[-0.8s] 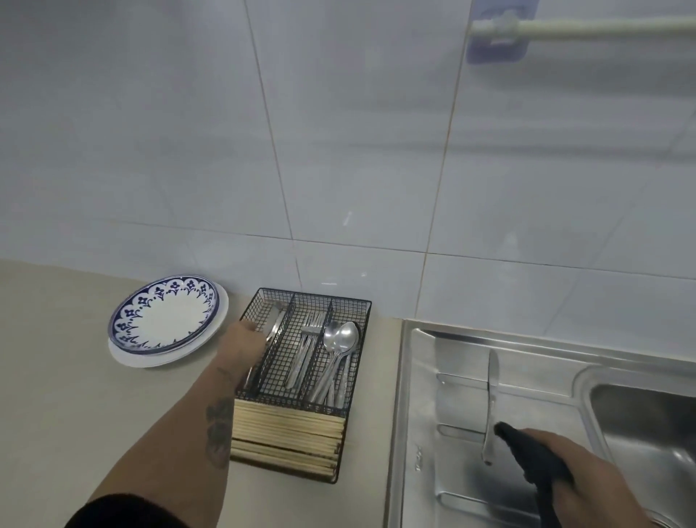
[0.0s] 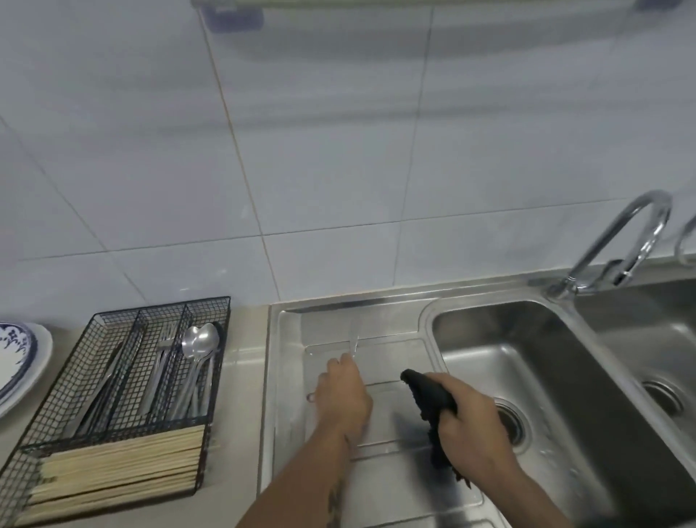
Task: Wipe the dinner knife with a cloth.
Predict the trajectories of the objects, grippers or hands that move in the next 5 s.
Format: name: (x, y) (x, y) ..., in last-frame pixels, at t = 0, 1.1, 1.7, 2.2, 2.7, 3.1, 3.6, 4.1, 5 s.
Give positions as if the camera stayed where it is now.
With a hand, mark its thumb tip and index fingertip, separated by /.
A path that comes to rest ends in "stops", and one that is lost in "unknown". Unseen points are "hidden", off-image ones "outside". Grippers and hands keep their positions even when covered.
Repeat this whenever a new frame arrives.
silver dinner knife: (352, 354) (395, 386) (372, 405) (375, 407) (326, 368) (329, 380) (326, 372) (310, 377) (62, 362)
black cloth: (433, 408) (427, 382) (394, 393) (424, 377) (373, 384) (387, 389) (365, 384) (387, 390) (343, 396)
left hand: (351, 387)/(349, 366) (377, 366)/(369, 379) (356, 392)/(362, 417) (359, 392)/(365, 414) (354, 370)/(355, 363) (337, 366)/(351, 363) (332, 354)/(349, 362) (309, 361)/(329, 362) (57, 378)/(72, 373)
right hand: (448, 420)/(413, 387) (444, 429)/(421, 365) (419, 421)/(386, 374) (447, 414)/(415, 357) (400, 412)/(368, 355) (392, 424)/(371, 367) (382, 422)/(357, 362) (402, 428)/(378, 362) (372, 435)/(333, 388)

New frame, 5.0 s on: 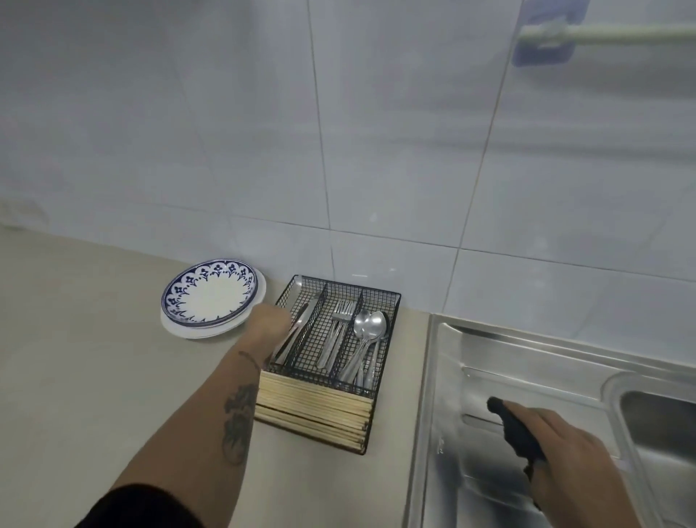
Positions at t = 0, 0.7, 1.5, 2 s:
silver dinner knife: (287, 306) (300, 311) (302, 340) (302, 340)
black cloth: (519, 432) (524, 438) outside outside
left hand: (278, 317)/(283, 316) (296, 323)/(304, 315) outside outside
right hand: (548, 489)/(510, 419) (538, 461)/(501, 408) outside outside

